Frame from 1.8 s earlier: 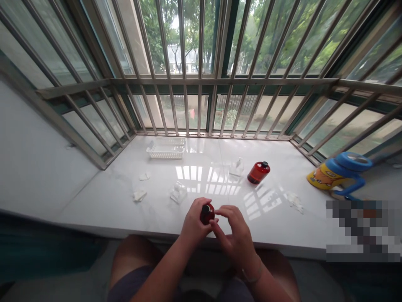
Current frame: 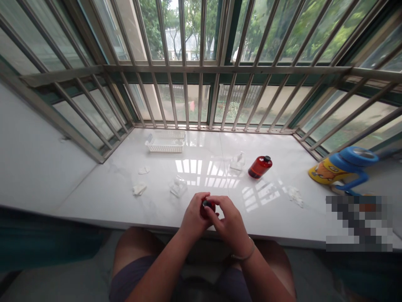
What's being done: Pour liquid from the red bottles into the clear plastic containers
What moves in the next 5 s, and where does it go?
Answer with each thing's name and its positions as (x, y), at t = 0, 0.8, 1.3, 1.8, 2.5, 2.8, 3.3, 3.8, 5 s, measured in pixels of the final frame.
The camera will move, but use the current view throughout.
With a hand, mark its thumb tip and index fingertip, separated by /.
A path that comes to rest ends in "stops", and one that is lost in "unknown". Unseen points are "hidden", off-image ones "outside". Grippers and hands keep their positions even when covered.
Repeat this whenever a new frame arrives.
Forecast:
right hand: (210, 207)/(208, 202) (209, 209)/(204, 203) (211, 209)/(203, 203) (208, 210)/(206, 198) (205, 209)/(207, 198) (207, 207)/(207, 196) (206, 209)/(207, 196) (206, 211)/(210, 193) (208, 209)/(209, 190)

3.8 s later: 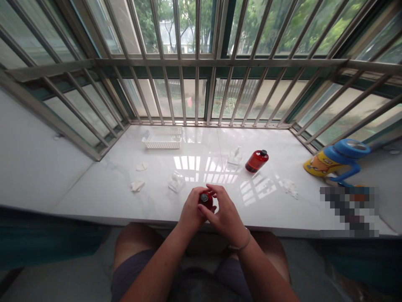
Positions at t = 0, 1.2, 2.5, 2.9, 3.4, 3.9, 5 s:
black bottle cap: (204, 198) (203, 197) (204, 198) (204, 198) (233, 194) (291, 201) (293, 203)
left hand: (211, 206)/(208, 191) (210, 204)/(208, 193) (211, 204)/(208, 193) (211, 204)/(209, 193) (212, 206)/(207, 190) (212, 205)/(207, 191) (202, 202)/(194, 183)
right hand: (204, 205)/(207, 187) (205, 202)/(206, 184) (205, 203)/(204, 185) (205, 202)/(203, 184) (232, 196)/(234, 186) (284, 197)/(285, 196) (216, 235)/(211, 234)

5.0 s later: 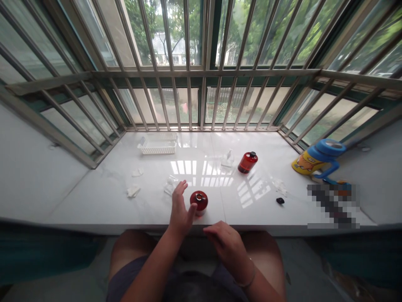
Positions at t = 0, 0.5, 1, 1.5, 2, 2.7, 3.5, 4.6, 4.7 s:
red bottle: (199, 202) (199, 202) (212, 197) (220, 188) stops
clear plastic container: (171, 186) (173, 182) (182, 198) (198, 209) (203, 211) stops
white pump top: (170, 180) (172, 178) (181, 195) (198, 208) (203, 210) stops
left hand: (196, 203)/(188, 185) (179, 181)/(170, 174) (186, 198)/(182, 189) (207, 208)/(202, 208) (214, 211)/(208, 211) (214, 213)/(207, 211) (207, 208)/(206, 211) (206, 209)/(206, 207) (209, 211)/(207, 207)
right hand: (209, 234)/(204, 233) (197, 213)/(209, 189) (205, 202)/(214, 184) (212, 192)/(222, 176) (217, 216)/(222, 204) (202, 214)/(206, 206) (201, 210)/(204, 210) (207, 213)/(200, 202) (209, 214)/(204, 201)

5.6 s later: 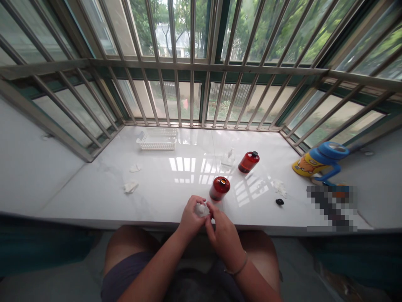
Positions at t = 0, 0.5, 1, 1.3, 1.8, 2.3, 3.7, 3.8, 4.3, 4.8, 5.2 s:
white pump top: (202, 209) (202, 209) (202, 209) (202, 209) (202, 208) (202, 208) (209, 212) (215, 211) (286, 191) (285, 189) (282, 190)
left hand: (209, 214)/(203, 206) (209, 214)/(203, 203) (210, 214)/(206, 208) (209, 214)/(203, 203) (209, 214)/(201, 204) (209, 214)/(202, 202) stops
right hand: (210, 218)/(206, 203) (210, 218)/(208, 201) (210, 217)/(210, 199) (210, 218)/(208, 200) (210, 218)/(209, 201) (210, 217)/(208, 201) (209, 216)/(208, 206) (215, 215)/(214, 205) (284, 192)/(293, 187) (283, 189)/(288, 186) (243, 193)/(246, 180)

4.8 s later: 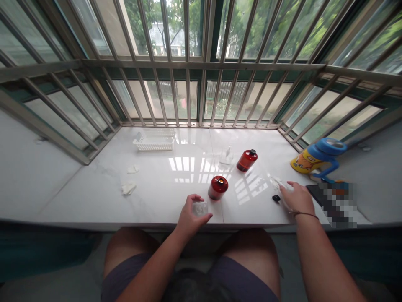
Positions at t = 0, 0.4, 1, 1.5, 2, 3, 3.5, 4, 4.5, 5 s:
red bottle: (218, 187) (218, 187) (219, 193) (221, 198) (216, 211) (215, 217) stops
clear plastic container: (200, 208) (200, 209) (200, 211) (197, 211) (184, 216) (192, 222) (193, 223) stops
left hand: (209, 215)/(199, 200) (212, 218)/(200, 200) (211, 223)/(201, 203) (204, 225)/(197, 201) (194, 229)/(180, 202) (199, 236)/(192, 206) (201, 238)/(194, 208) (202, 239)/(195, 209) (203, 240)/(194, 210) (205, 241)/(194, 211)
right hand: (282, 186)/(286, 183) (241, 192)/(244, 179) (211, 199)/(221, 184) (211, 203)/(225, 191) (211, 219)/(220, 198) (222, 222)/(214, 205) (224, 223)/(214, 204) (224, 221)/(212, 204) stops

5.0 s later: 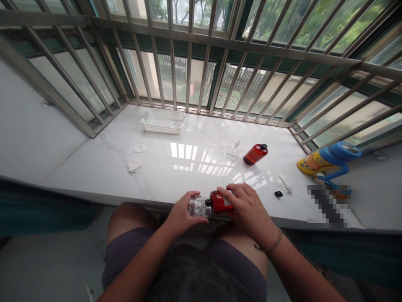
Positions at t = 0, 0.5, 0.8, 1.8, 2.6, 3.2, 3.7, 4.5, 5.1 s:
right hand: (231, 206)/(218, 189) (230, 206)/(218, 189) (230, 206)/(218, 189) (232, 203)/(220, 188) (234, 202)/(220, 187) (235, 200)/(221, 186) stops

